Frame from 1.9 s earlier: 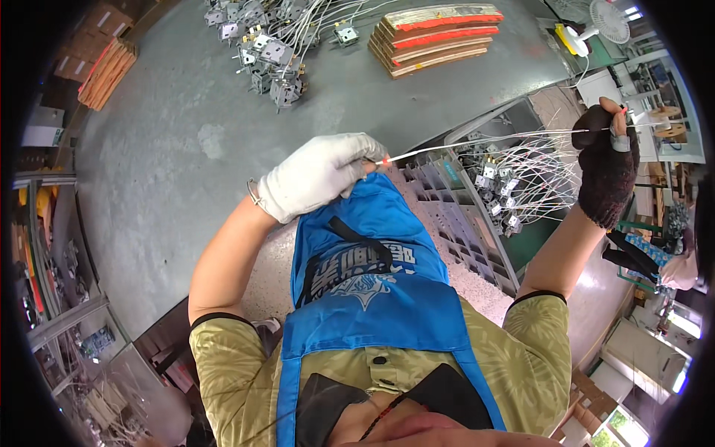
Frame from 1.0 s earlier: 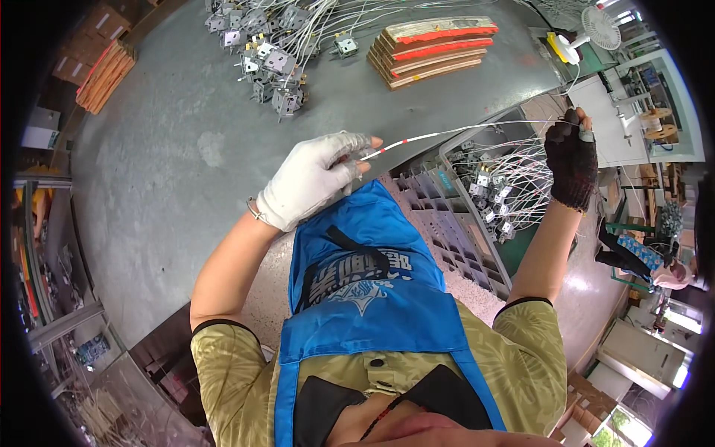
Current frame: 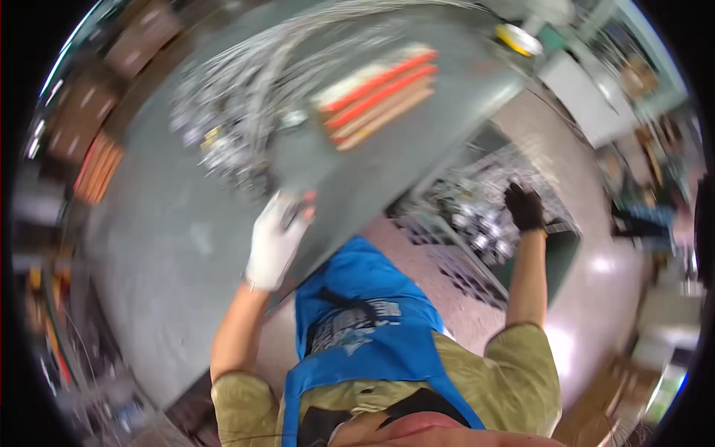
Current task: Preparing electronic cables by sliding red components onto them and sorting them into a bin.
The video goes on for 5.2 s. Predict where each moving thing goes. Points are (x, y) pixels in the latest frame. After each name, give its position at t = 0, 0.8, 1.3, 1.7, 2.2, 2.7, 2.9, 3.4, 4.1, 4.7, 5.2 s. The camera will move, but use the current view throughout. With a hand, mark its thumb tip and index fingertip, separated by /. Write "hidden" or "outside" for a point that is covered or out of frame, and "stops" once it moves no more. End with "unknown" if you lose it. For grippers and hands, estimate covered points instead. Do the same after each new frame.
thermostat with long wire: hidden hidden (221, 211) (188, 292) (220, 255) (283, 284) (286, 281) (298, 274) (314, 279) (307, 281) (302, 284)
left hand: (306, 215)/(307, 202) (247, 148)/(238, 120) (220, 224)/(218, 217) (191, 363)/(185, 348) (159, 372)/(155, 363) (267, 295)/(261, 290) (268, 293)/(263, 290) (277, 289)/(273, 285) (282, 303)/(276, 300) (278, 309)/(274, 306) (277, 309)/(274, 305)
right hand: (508, 196)/(503, 186) (443, 165)/(433, 161) (305, 186)/(298, 183) (229, 109)/(222, 123) (199, 150)/(185, 159) (453, 122)/(457, 113) (443, 128)/(453, 122) (456, 114)/(467, 110) (463, 111)/(467, 101) (459, 110)/(468, 108) (385, 193)/(377, 183)

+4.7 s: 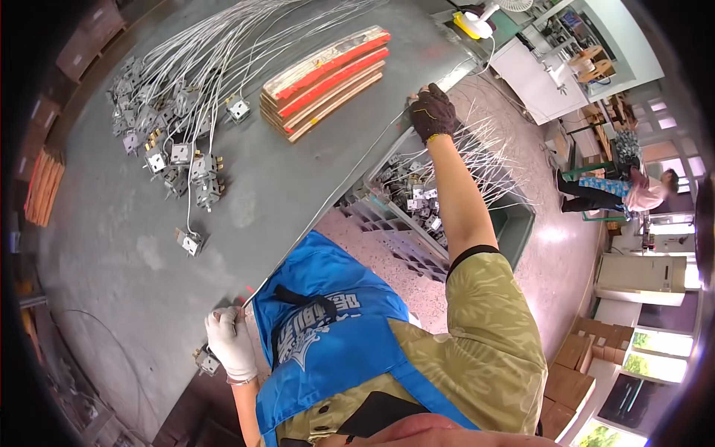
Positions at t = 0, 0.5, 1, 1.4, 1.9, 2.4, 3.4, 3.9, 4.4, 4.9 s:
left hand: (239, 315)/(235, 312) (239, 315)/(236, 312) (247, 310)/(243, 305) (247, 311)/(243, 306) (248, 310)/(243, 306) (244, 314)/(239, 312) (248, 312)/(244, 306) (246, 312)/(244, 298) (245, 313)/(242, 303) (251, 302)/(251, 289)
right hand: (414, 97)/(423, 94) (342, 183)/(333, 173) (265, 296)/(266, 308) (261, 294)/(258, 304) (261, 291)/(268, 310) (317, 153)/(310, 162) (264, 304)/(259, 310) (260, 301)/(261, 309) (278, 295)/(274, 297) (325, 217)/(317, 215)

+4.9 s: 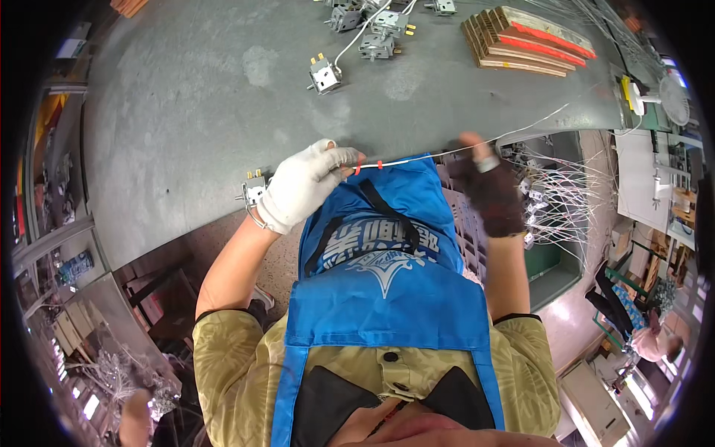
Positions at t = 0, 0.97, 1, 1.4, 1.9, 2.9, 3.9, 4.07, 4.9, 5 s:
thermostat with long wire: (400, 162) (401, 166) (401, 166) (407, 176) (427, 151) (450, 114) (449, 104) (446, 123) (445, 163) (448, 156)
small red tape strip: (380, 164) (383, 167) (383, 167) (385, 175) (395, 152) (408, 119) (417, 106) (417, 123) (417, 158) (417, 151)
left hand: (349, 175)/(360, 161) (350, 174)/(357, 163) (350, 174)/(357, 163) (354, 175)/(359, 170) (361, 160)/(379, 143) (381, 127)/(400, 114) (375, 128)/(410, 88) (371, 142)/(407, 101) (370, 164)/(387, 150) (372, 158)/(388, 142)
right hand: (477, 146)/(460, 139) (367, 177)/(359, 180) (367, 177)/(359, 180) (530, 151)/(515, 134) (587, 142)/(577, 131) (684, 189)/(677, 160) (650, 162)/(642, 153) (651, 167)/(645, 153) (651, 162)/(636, 133) (656, 159)/(647, 171)

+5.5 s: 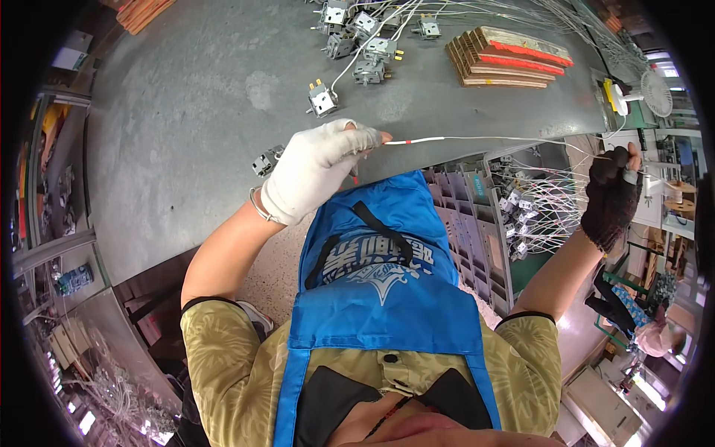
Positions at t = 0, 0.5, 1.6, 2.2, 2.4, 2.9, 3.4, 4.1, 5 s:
bunch of wired thermostats: (534, 210) (534, 210) (534, 210) (534, 210) (518, 200) (527, 221) (539, 221) (535, 221) (531, 219)
left hand: (363, 154)/(384, 141) (344, 145)/(346, 141) (456, 171)/(462, 165) (411, 163)/(418, 157) (409, 162)/(416, 156) (408, 164)/(414, 157) (385, 145)/(393, 137) (337, 130)/(343, 121) (344, 124)/(353, 117)
right hand: (637, 163)/(627, 143) (610, 168)/(603, 154) (539, 211)/(533, 215) (542, 167)/(543, 163) (539, 183)/(541, 183) (551, 209)/(550, 218) (561, 214)/(566, 214) (575, 204)/(576, 202) (577, 215)/(576, 217)

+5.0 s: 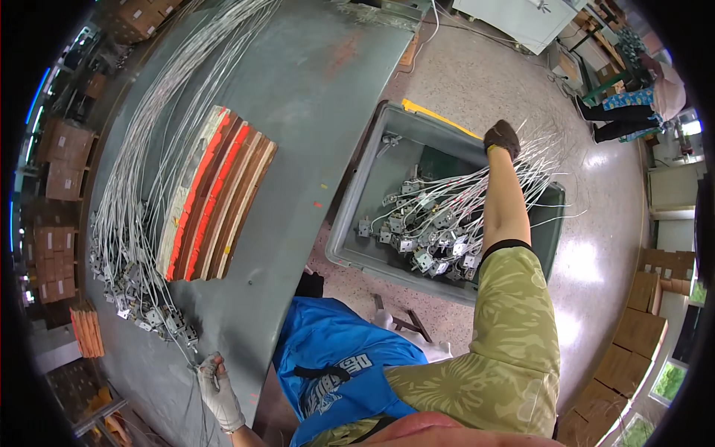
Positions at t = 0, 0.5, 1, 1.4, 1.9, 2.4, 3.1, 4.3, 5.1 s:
thermostat with long wire: (197, 368) (197, 368) (197, 368) (197, 368) (197, 368) (197, 368) (200, 402) (213, 434) (248, 425)
bunch of wired thermostats: (447, 212) (453, 219) (453, 216) (448, 245) (491, 236) (482, 276) stops
left hand: (219, 368)/(218, 361) (217, 364)/(215, 355) (211, 371)/(209, 361) (218, 377)/(215, 367) (227, 377)/(224, 367) (220, 373)/(214, 364) (204, 399)/(201, 393) (245, 389)/(239, 391) (259, 399)/(253, 400)
right hand: (494, 131)/(496, 132) (506, 145)/(510, 135) (509, 203)/(493, 205) (365, 214)/(364, 198) (441, 244)/(445, 243) (445, 182)/(436, 171) (287, 308)/(281, 294) (335, 118)/(340, 91) (365, 100)/(360, 92)

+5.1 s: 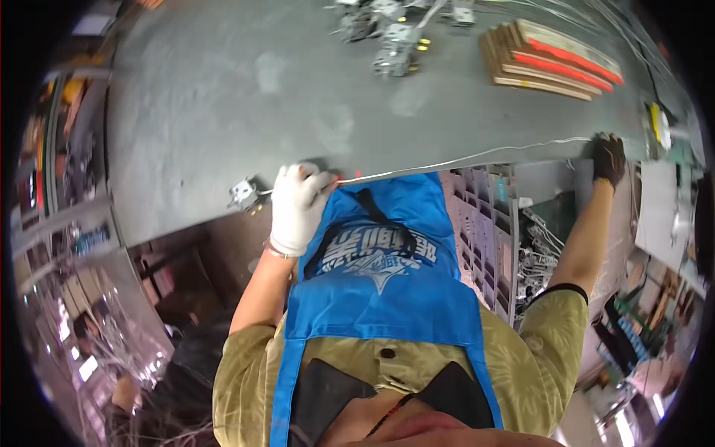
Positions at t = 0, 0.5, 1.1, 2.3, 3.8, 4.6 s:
right hand: (604, 141)/(604, 133) (605, 132)/(607, 131) (608, 87)/(596, 89) (373, 183)/(368, 190) (352, 195)/(346, 195) (405, 188)/(393, 182)

